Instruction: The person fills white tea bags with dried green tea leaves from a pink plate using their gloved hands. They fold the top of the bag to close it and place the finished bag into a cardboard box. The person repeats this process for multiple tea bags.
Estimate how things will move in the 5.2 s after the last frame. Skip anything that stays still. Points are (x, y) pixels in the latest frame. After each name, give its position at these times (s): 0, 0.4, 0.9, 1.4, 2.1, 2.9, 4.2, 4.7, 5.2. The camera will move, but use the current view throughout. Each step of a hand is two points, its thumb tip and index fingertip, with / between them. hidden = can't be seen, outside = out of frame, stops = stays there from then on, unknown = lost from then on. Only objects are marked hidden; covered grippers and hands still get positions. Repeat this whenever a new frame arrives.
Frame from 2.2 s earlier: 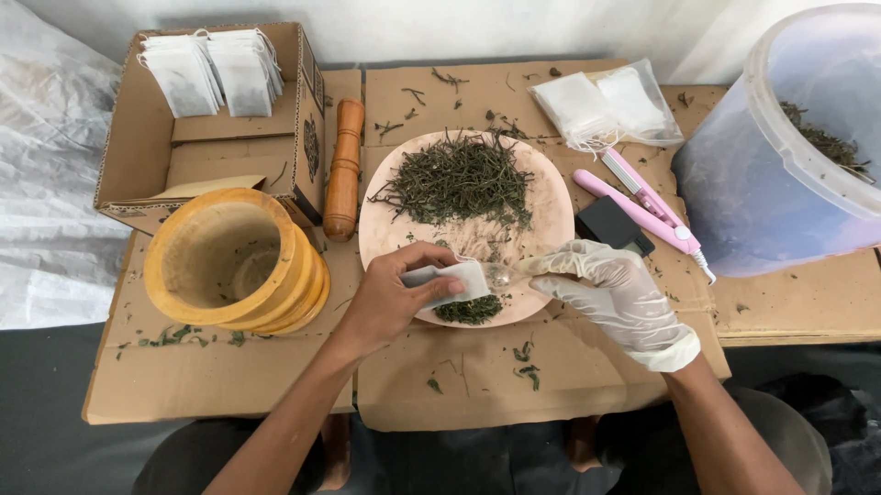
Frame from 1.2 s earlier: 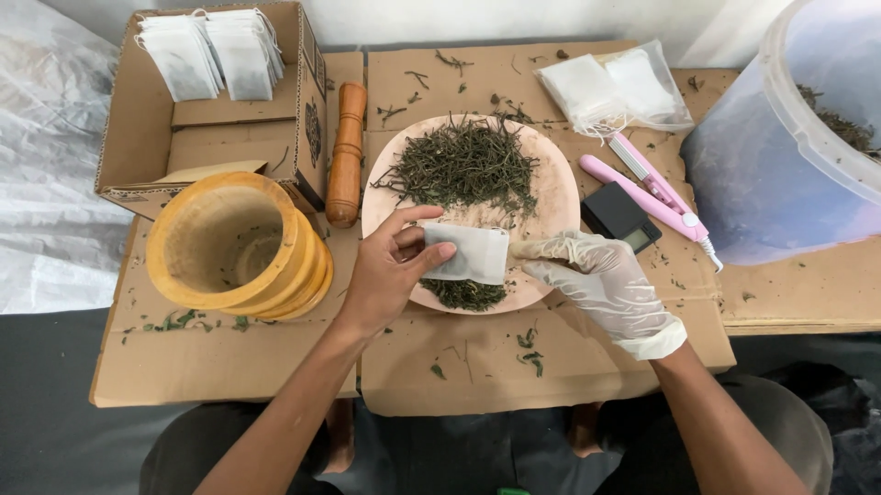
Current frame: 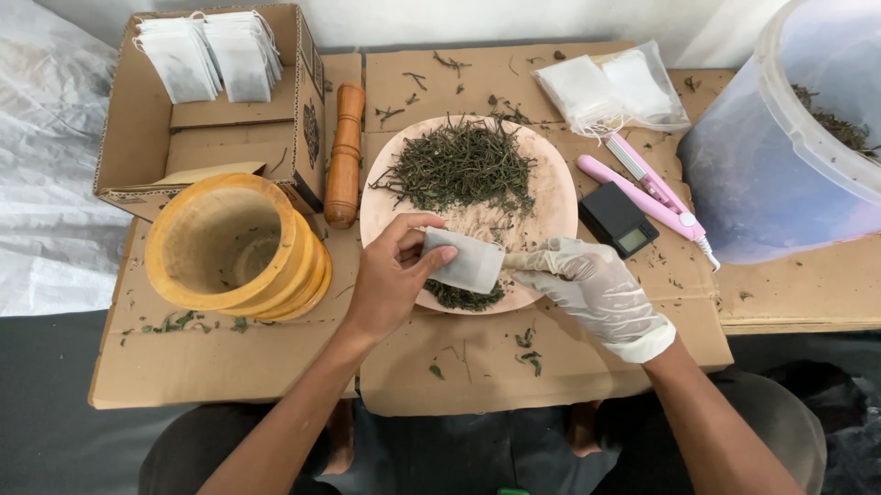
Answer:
white tea bag: (464, 260) (463, 268) (457, 259) (461, 264) (462, 262) (451, 251) (455, 257) (473, 275) (450, 256)
clear plastic spoon: hidden hidden (509, 271) (506, 269) (510, 265) (514, 266) (520, 271) (525, 263) (529, 255)
left hand: (453, 249)/(443, 224) (457, 255)/(449, 230) (450, 248)/(441, 229) (453, 250)/(445, 233) (456, 251)/(449, 232) (444, 242)/(435, 224) (447, 245)/(438, 228) (468, 263)/(460, 240) (442, 239)/(433, 221)
right hand: (505, 277)/(505, 261) (499, 281)/(496, 264) (520, 274)/(515, 255) (508, 278)/(503, 260) (518, 278)/(515, 264) (531, 274)/(529, 259) (533, 275)/(535, 262) (515, 288)/(513, 270) (534, 261)/(540, 251)

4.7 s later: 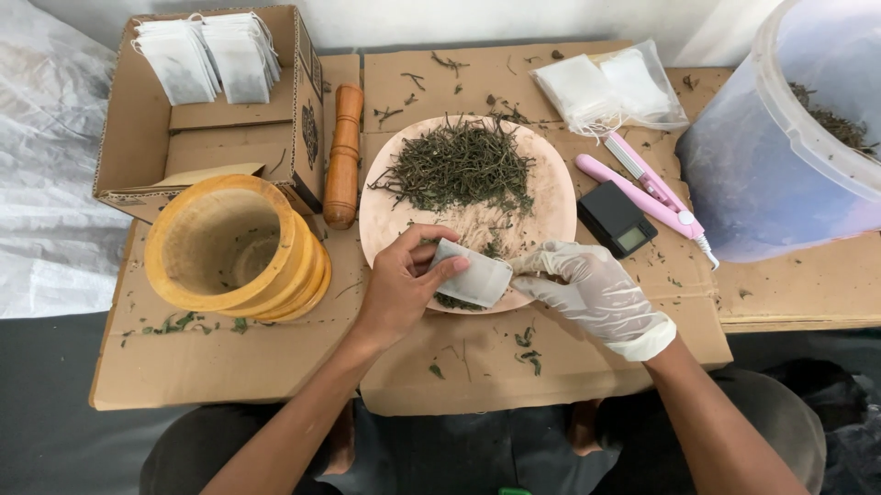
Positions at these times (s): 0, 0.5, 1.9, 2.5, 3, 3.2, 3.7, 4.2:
white tea bag: (472, 274) (449, 254) (490, 259) (493, 262) (492, 267) (483, 256) (486, 253) (514, 228)
left hand: (467, 261)/(459, 239) (440, 238)/(432, 220) (483, 277)/(483, 275) (485, 275)/(479, 281) (479, 277)/(471, 278) (472, 268)/(468, 272) (467, 266)/(462, 260) (477, 264)/(470, 246)
right hand: (514, 286)/(512, 269) (533, 260)/(538, 249) (510, 252)/(515, 248) (498, 258)/(498, 253) (494, 271)/(499, 259) (479, 274)/(483, 251) (493, 300)/(496, 287) (490, 261)/(495, 243)

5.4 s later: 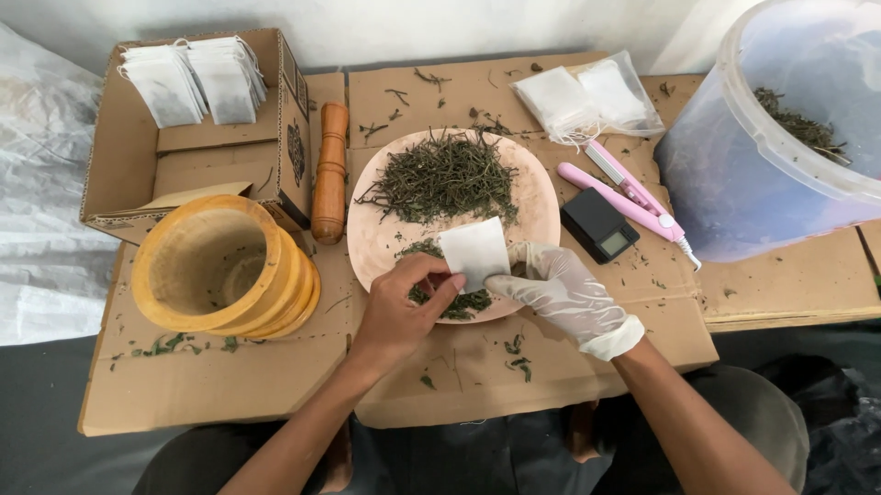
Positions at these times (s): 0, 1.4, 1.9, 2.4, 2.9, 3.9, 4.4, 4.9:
white tea bag: (475, 253) (461, 257) (472, 272) (477, 287) (471, 266) (476, 268) (478, 271) (439, 252)
left hand: (463, 279)/(458, 279) (465, 275)/(460, 271) (469, 288)/(452, 295) (476, 296)/(462, 308) (456, 279)/(454, 275) (464, 281)/(458, 286) (461, 279)/(457, 285) (429, 269)/(448, 258)
right hand: (481, 291)/(480, 274) (469, 287)/(472, 279) (448, 290)/(452, 266) (480, 259)/(483, 244) (560, 254)/(563, 242) (596, 245)/(606, 217) (516, 242)/(511, 231) (531, 233)/(515, 246)

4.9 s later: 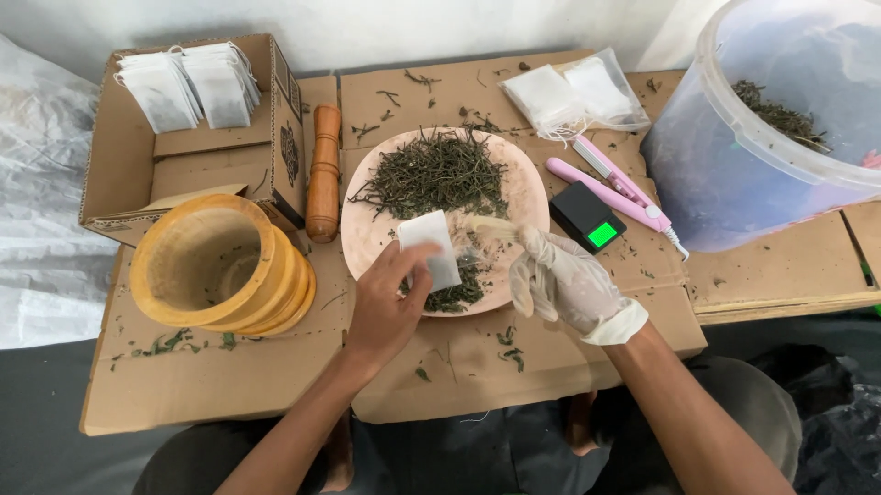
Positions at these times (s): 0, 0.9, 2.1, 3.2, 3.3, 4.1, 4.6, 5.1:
white tea bag: (429, 247) (438, 250) (438, 250) (462, 288) (461, 290) (580, 206) (578, 214) (576, 216)
left hand: (420, 265)/(439, 254) (440, 260)/(448, 271) (448, 265)/(455, 264) (457, 275)/(455, 261) (454, 271)/(454, 270) (443, 281)/(451, 259) (441, 283)/(448, 264) (445, 286)/(450, 267)
right hand: (518, 227)/(504, 240) (500, 252)/(479, 287) (498, 261)/(471, 286) (463, 287)/(468, 275) (453, 291)/(459, 280) (608, 186)/(633, 168) (614, 199)/(640, 190) (614, 197)/(639, 207)

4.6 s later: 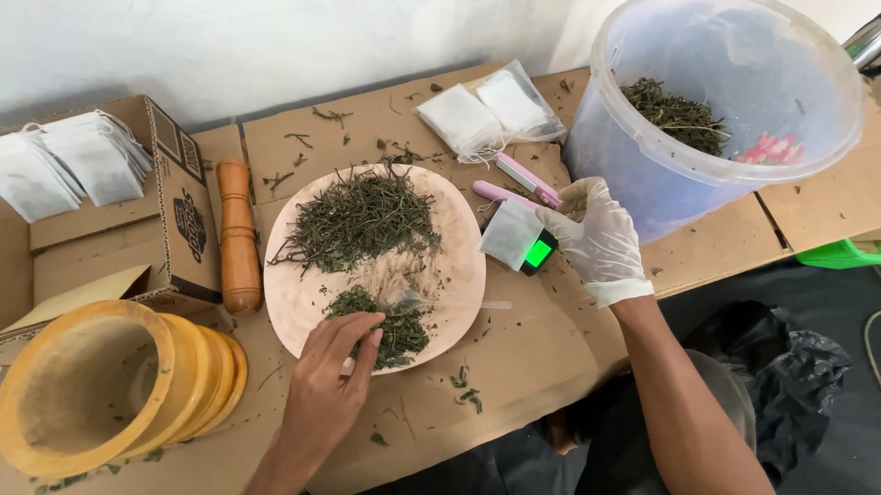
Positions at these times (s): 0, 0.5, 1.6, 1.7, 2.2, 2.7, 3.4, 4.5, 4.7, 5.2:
white tea bag: (511, 234) (510, 233) (480, 266) (468, 279) (357, 282) (107, 209) (4, 195) outside (22, 178) (7, 178)
left hand: (378, 341)/(382, 318) (381, 343)/(384, 321) (405, 348)/(408, 319) (403, 337)/(393, 293) (358, 281)/(353, 282) (136, 222)/(135, 227) (39, 259)/(60, 225) (107, 232)/(110, 213) (114, 228)/(107, 220) (110, 230)/(100, 219)
right hand: (541, 213)/(564, 201) (542, 210)/(568, 215) (504, 230)/(491, 225) (494, 234)/(481, 226) (373, 235)/(371, 209) (165, 199)/(181, 181) (73, 172)/(79, 183) (84, 176)/(84, 179) (93, 200)/(102, 192) (78, 203)/(93, 191)

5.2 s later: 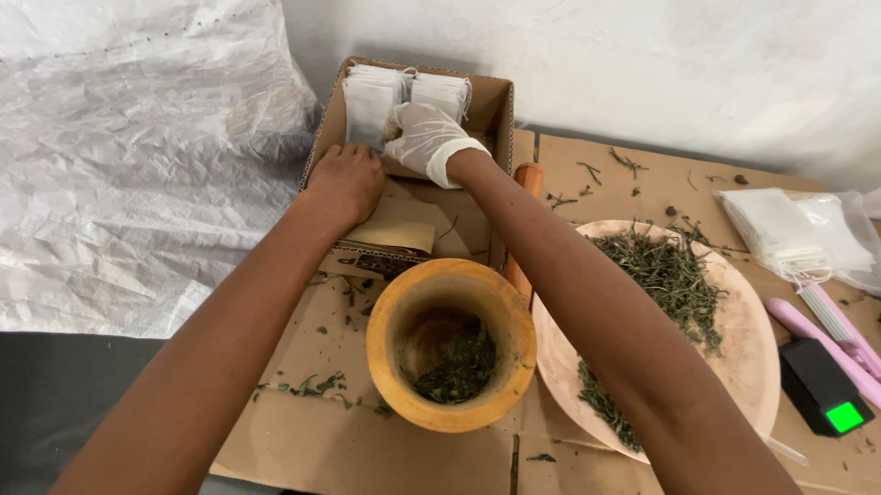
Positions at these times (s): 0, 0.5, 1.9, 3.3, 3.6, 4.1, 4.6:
white tea bag: (369, 113) (436, 137) stops
white tea bag: hidden hidden (825, 229) (825, 229) (830, 237) (831, 241) outside
left hand: (373, 179)/(368, 166) (444, 196)/(457, 176) (779, 251)/(782, 250) (786, 271)/(785, 251) (785, 270)/(785, 250) (772, 277)/(780, 249) (814, 297)/(838, 246)
right hand: (380, 150)/(387, 143) (492, 191)/(502, 177) (790, 266)/(795, 245) (806, 271)/(814, 267) (790, 275)/(797, 262) (818, 282)/(822, 274) outside

